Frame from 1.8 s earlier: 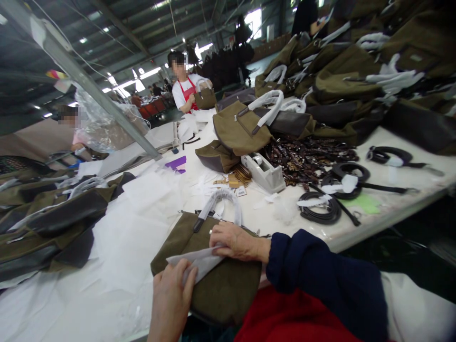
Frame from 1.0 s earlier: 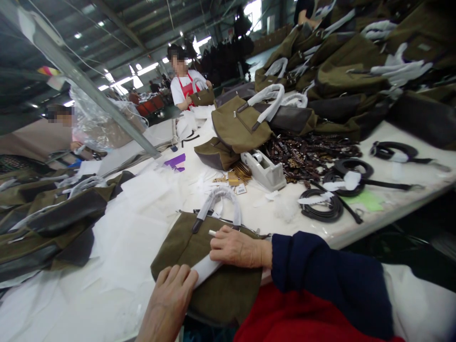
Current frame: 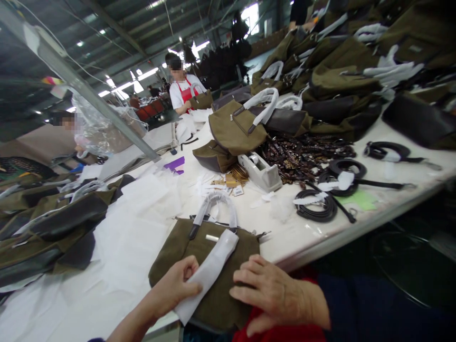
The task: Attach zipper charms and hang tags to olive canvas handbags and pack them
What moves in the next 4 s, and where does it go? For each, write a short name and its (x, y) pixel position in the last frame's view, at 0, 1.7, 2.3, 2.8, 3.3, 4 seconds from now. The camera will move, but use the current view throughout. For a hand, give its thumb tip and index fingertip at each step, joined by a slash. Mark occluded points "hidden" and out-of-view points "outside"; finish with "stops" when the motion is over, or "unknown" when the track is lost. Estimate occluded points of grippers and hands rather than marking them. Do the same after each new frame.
white foam wrapping sheet: (208, 274) (210, 266) (203, 274) (202, 273) (199, 274) (242, 232)
left hand: (201, 287)/(194, 278) (214, 278)/(208, 260) (210, 278)/(205, 260) (206, 276)/(203, 261) (204, 275)/(205, 261) (168, 259)/(160, 249)
right hand: (242, 317)/(230, 288) (275, 178)/(282, 183) (211, 276)/(225, 278) (218, 275)/(227, 268) (216, 275)/(205, 270) (255, 249)/(254, 239)

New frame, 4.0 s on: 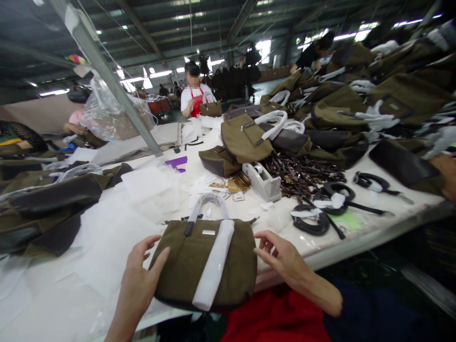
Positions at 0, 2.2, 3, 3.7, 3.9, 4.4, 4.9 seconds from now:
olive canvas handbag: (205, 262) (230, 243) (253, 231) stops
thin hang tag string: hidden (225, 160) (222, 163) (231, 203) (232, 206) (230, 189) (229, 196)
left hand: (171, 249)/(161, 240) (184, 255)/(178, 252) (194, 232)/(191, 230) unknown
right hand: (256, 251)/(255, 242) (228, 157)/(224, 162) (225, 162)/(219, 166) (231, 199)/(224, 200) (226, 199)/(227, 205) (232, 190)/(234, 197) (231, 195)/(232, 201)

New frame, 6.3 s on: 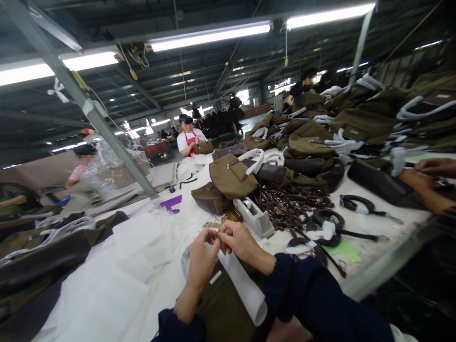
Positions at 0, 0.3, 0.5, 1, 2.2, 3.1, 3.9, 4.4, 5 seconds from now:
brown cardboard hang tag: (218, 236) (218, 238) (218, 240) (210, 238) hidden (217, 284) (207, 289) (205, 297) (208, 298)
thin hang tag string: (217, 234) (216, 234) (215, 236) (205, 238) (193, 273) (191, 274) (189, 279) (193, 272) (195, 270)
left hand: (220, 239)/(219, 240) (214, 236)/(220, 241) (216, 238)/(220, 244) (201, 240)/(203, 248) (194, 275)/(186, 288) (190, 273)/(195, 273) (181, 286)/(182, 292) (192, 279)/(191, 278) (195, 274)/(198, 276)
right hand: (220, 236)/(221, 239) (221, 237)/(221, 240) (220, 242)/(220, 243) (213, 246)/(206, 234) (187, 272)/(193, 276) (199, 277)/(202, 280) (210, 272)/(211, 276) (191, 269)/(203, 268) (195, 271)/(199, 271)

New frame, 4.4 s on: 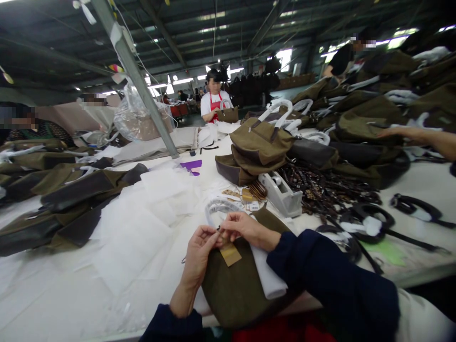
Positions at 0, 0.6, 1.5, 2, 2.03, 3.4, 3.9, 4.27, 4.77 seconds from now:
olive canvas handbag: (246, 270) (246, 270) (246, 270) (250, 267) (250, 267) (253, 279) (256, 238) (253, 249) (252, 247)
white foam wrapping sheet: (269, 270) (269, 270) (269, 270) (269, 270) (269, 270) (276, 269) (281, 253) (283, 256) (268, 285)
brown cardboard hang tag: (229, 253) (231, 254) (232, 253) (226, 273) (226, 273) (238, 286) (229, 259) (234, 285) (238, 277)
left hand: (218, 234)/(215, 233) (221, 232)/(222, 233) (223, 232)/(222, 238) (210, 251)/(200, 241) (210, 249)/(200, 240) (228, 237)/(226, 230) (240, 221)/(250, 206) (228, 227)/(238, 216) (240, 233)/(246, 229)
right hand: (220, 226)/(228, 228) (222, 229)/(223, 230) (220, 232)/(223, 235) (233, 276)/(224, 268) (235, 272)/(226, 264) (282, 268)/(272, 260) (283, 194)/(278, 170) (291, 232)/(276, 218) (292, 267)/(274, 255)

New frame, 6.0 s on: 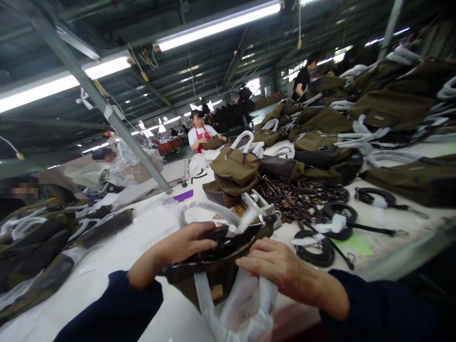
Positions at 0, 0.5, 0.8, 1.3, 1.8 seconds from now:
olive canvas handbag: (221, 268) (209, 269) (211, 271) (215, 270) (210, 278)
brown cardboard hang tag: (216, 292) (209, 304) (210, 302) (210, 300) (216, 301)
coiled black strap: (216, 234) (165, 242) hidden hidden hidden
left hand: (215, 245)/(220, 241) (162, 251)/(168, 248) (169, 259)/(182, 257) (186, 251)/(185, 245) (199, 249)/(201, 255)
right hand: (250, 271)/(238, 265) (249, 271)/(233, 269) (250, 277)/(233, 275) (243, 277)/(227, 274) (228, 244)/(222, 244)

